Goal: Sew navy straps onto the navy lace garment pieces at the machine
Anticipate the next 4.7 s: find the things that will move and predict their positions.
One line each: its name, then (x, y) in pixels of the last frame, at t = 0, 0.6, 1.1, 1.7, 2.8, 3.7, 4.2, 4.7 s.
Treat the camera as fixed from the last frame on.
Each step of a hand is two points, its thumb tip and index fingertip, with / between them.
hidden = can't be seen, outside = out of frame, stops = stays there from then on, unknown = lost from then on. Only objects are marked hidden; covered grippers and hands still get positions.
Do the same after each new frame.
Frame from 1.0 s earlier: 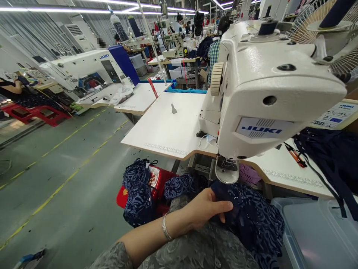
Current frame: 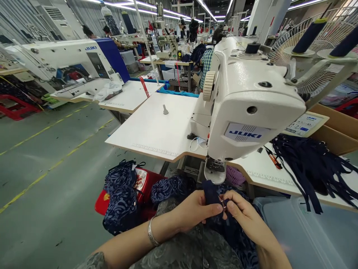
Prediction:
navy lace garment with straps: (227, 220) (222, 217) (221, 217) (225, 219) (221, 214) (225, 207) (229, 215) (227, 215)
left hand: (225, 206)/(225, 211) (219, 198)/(219, 200) (220, 200)/(217, 205) (221, 207)/(221, 210) (217, 195)/(213, 200) (207, 185)/(207, 189) (221, 204)/(218, 209) (224, 213)/(221, 216)
right hand: (227, 201)/(225, 210) (222, 188)/(218, 194) (223, 190)/(219, 198) (218, 193)/(216, 199) (218, 203)/(218, 212) (235, 219)/(235, 219) (239, 225)/(234, 212) (234, 224)/(235, 214)

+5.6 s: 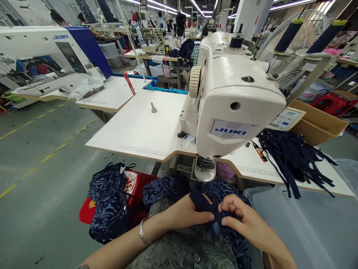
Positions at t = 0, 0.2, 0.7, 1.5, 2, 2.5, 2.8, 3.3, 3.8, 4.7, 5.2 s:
navy lace garment with straps: (218, 213) (218, 213) (219, 207) (217, 215) (216, 214) (211, 216) (211, 213) (218, 203) (217, 200) (211, 205) (210, 209)
left hand: (214, 217)/(213, 213) (214, 216)/(213, 214) (211, 203)/(204, 207) (215, 207)/(206, 212) (212, 200)/(212, 198) (208, 205)/(209, 210) (209, 191)/(213, 207) (213, 203)/(202, 212) (213, 204)/(200, 213) (207, 194)/(203, 198) (205, 192)/(204, 201)
right hand: (223, 218)/(222, 211) (223, 218)/(222, 212) (225, 217)/(220, 213) (219, 191)/(218, 201) (215, 190)/(213, 198) (210, 191)/(208, 197) (218, 188)/(215, 199) (215, 201)/(221, 216) (213, 195)/(221, 209) (218, 195)/(217, 190) (209, 198)/(208, 193)

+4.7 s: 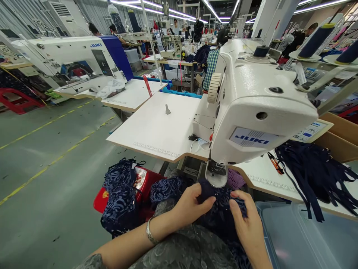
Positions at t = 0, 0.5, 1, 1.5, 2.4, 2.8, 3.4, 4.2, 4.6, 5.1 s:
navy lace garment with straps: (221, 211) (219, 215) (218, 217) (216, 219) (226, 211) (226, 211) (226, 210) (220, 217) stops
left hand: (218, 200)/(213, 203) (216, 197)/(214, 207) (218, 204)/(218, 204) (219, 206)/(218, 203) (208, 212)/(214, 211) (214, 211)/(212, 210) (213, 206)/(212, 207) (219, 203)/(214, 213) (218, 200)/(211, 214) (217, 201)/(210, 216)
right hand: (229, 202)/(227, 197) (219, 204)/(217, 199) (221, 197)/(223, 201) (223, 200)/(224, 205) (215, 222)/(217, 225) (212, 221)/(210, 221) (218, 218)/(217, 222) (223, 194)/(224, 199) (224, 195)/(226, 201) (225, 194)/(227, 203)

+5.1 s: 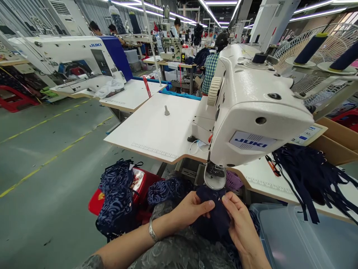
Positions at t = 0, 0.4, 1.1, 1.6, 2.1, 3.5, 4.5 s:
navy lace garment with straps: (218, 219) (217, 221) (215, 219) (213, 212) (217, 212) (219, 216) (217, 216)
left hand: (216, 203)/(209, 218) (219, 206)/(219, 206) (214, 202)/(216, 205) (203, 187)/(201, 192) (196, 181)/(194, 183) (208, 200)/(209, 202) (216, 204)/(215, 208)
right hand: (223, 197)/(226, 205) (223, 198)/(224, 205) (218, 196)/(219, 203) (225, 198)/(222, 196) (227, 220)/(230, 217) (225, 214)/(221, 215) (221, 212)/(217, 213)

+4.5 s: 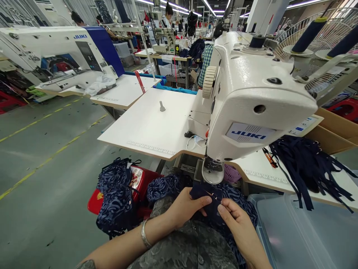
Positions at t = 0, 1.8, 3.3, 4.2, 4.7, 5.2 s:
navy lace garment with straps: (216, 209) (191, 192) (219, 205) (217, 213) (224, 213) (220, 205)
right hand: (219, 205)/(215, 206) (221, 188)/(220, 189) unknown

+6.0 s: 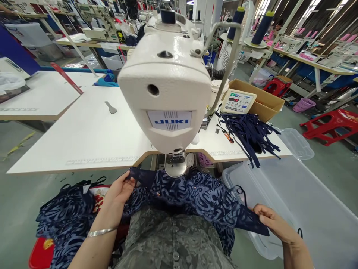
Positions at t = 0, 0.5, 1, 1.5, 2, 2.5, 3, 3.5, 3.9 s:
navy lace garment with straps: (193, 196) (182, 194) (194, 198) (196, 201) (195, 201) (195, 206) (195, 204) (193, 204) (192, 204)
left hand: (131, 173)/(129, 172) (105, 171)/(111, 171) (169, 184)/(169, 184) (191, 194)/(195, 193) (189, 193)/(194, 192) (194, 203)/(194, 191) (192, 198)/(189, 202) (191, 197)/(189, 201) (190, 194)/(189, 197)
right hand: (255, 211)/(259, 217) (236, 206)/(244, 212) (215, 203)/(213, 194) (206, 199)/(205, 192) (204, 198)/(203, 191) (200, 200)/(197, 199) (206, 193)/(200, 188) (197, 197)/(198, 200) (196, 195)/(197, 200)

